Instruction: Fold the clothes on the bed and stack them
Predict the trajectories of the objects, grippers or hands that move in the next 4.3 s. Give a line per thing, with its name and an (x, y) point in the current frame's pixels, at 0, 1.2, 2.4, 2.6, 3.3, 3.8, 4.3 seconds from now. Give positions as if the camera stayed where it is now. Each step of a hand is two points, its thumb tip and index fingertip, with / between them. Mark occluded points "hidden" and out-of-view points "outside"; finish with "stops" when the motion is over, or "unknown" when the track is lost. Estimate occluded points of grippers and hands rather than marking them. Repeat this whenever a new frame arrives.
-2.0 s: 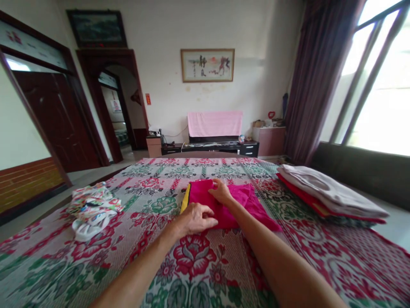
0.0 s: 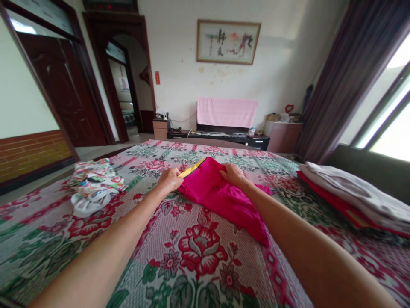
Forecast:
magenta shirt with yellow trim: (218, 192) (224, 192) (215, 176) (211, 175) (202, 179) stops
left hand: (179, 180)/(180, 179) (212, 207)/(214, 195) (226, 186)/(227, 184) (202, 171)/(202, 169) (189, 173)/(184, 179) (192, 179)/(184, 193) unknown
right hand: (221, 171)/(224, 171) (251, 188)/(252, 187) (249, 168)/(243, 172) (232, 155)/(226, 156) (219, 159)/(217, 158) (220, 171)/(222, 169) (220, 174)/(220, 173)

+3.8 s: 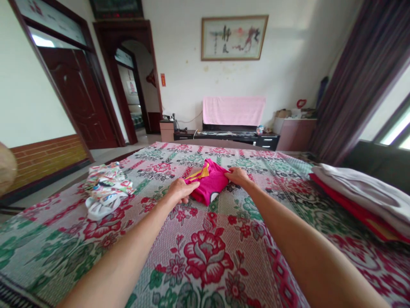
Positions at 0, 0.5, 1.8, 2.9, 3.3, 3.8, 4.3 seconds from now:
magenta shirt with yellow trim: (208, 182) (207, 181) (207, 192) (205, 193) (211, 191) (210, 193) (204, 194)
right hand: (226, 174)/(228, 172) (226, 177)/(226, 175) (235, 192)/(234, 186) (232, 189)/(225, 181) (199, 187)/(194, 184) (202, 188)/(196, 185) (218, 176)/(212, 174)

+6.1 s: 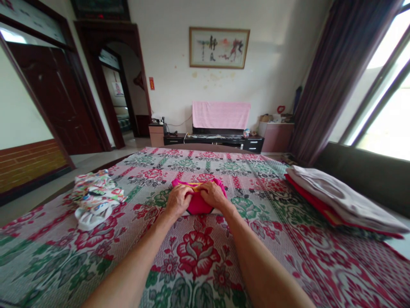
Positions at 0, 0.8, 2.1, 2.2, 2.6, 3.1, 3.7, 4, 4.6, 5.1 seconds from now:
left hand: (189, 194)/(193, 194) (189, 193)/(193, 190) (172, 188)/(173, 192) (172, 187)/(173, 191) (172, 188)/(174, 189) (179, 192)/(179, 187) (175, 192)/(171, 204) (177, 198)/(172, 203) (176, 197)/(173, 203) (177, 197)/(174, 199)
right hand: (203, 191)/(196, 190) (202, 193)/(195, 192) (223, 186)/(222, 190) (223, 185)/(223, 189) (223, 184)/(223, 184) (195, 194)/(192, 194) (226, 195)/(228, 198) (224, 198)/(225, 197) (222, 196)/(223, 196) (220, 196)/(221, 196)

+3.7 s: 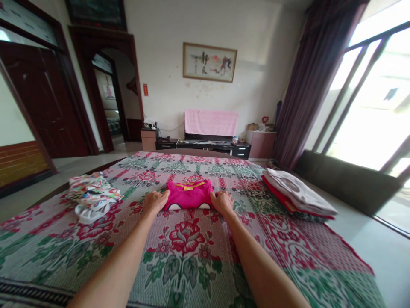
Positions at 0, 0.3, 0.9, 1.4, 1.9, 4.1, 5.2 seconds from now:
magenta shirt with yellow trim: (189, 195) (189, 194) (189, 194) (190, 194) (189, 196) (206, 206) (265, 184)
left hand: (168, 191)/(164, 202) (170, 196)/(165, 201) (169, 195)/(166, 201) (170, 196)/(167, 198) (171, 193)/(169, 194) (192, 203)/(185, 212) unknown
right hand: (212, 192)/(214, 196) (211, 195)/(212, 195) (209, 194)/(210, 194) (208, 194)/(208, 194) (209, 193)/(208, 191) (226, 195)/(228, 196) (286, 168)/(283, 173)

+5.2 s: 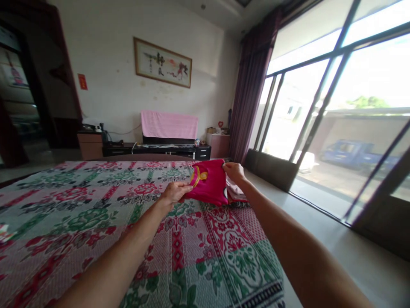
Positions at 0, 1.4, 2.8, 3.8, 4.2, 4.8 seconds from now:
magenta shirt with yellow trim: (208, 182) (228, 181) stops
white garment with colorful print: (5, 233) hidden (50, 214) (92, 210) (92, 212) (113, 209)
right hand: (223, 166)/(222, 170) (223, 171)/(219, 172) (146, 203)/(142, 206) (132, 221)/(131, 205) (146, 214)/(136, 205) (158, 197)/(163, 185)

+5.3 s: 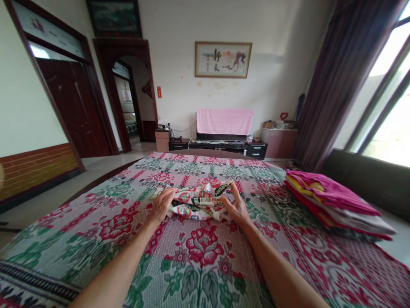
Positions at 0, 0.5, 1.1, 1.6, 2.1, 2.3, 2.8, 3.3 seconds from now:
white garment with colorful print: (199, 202) (195, 202) (189, 203) (182, 203) (186, 203) (186, 202) (193, 197) (198, 195)
left hand: (173, 193)/(178, 192) (167, 191)/(170, 190) (150, 192)/(153, 190) (145, 194)/(147, 192) (168, 199)/(170, 194) (171, 217)/(176, 209) (176, 186)/(176, 183) (176, 199)/(174, 190)
right hand: (224, 197)/(230, 182) (226, 195)/(230, 185) (216, 203)/(213, 206) (218, 211)/(212, 208) (213, 219)/(198, 209) (210, 216)/(200, 212) (222, 191)/(220, 198) (220, 200)/(219, 194)

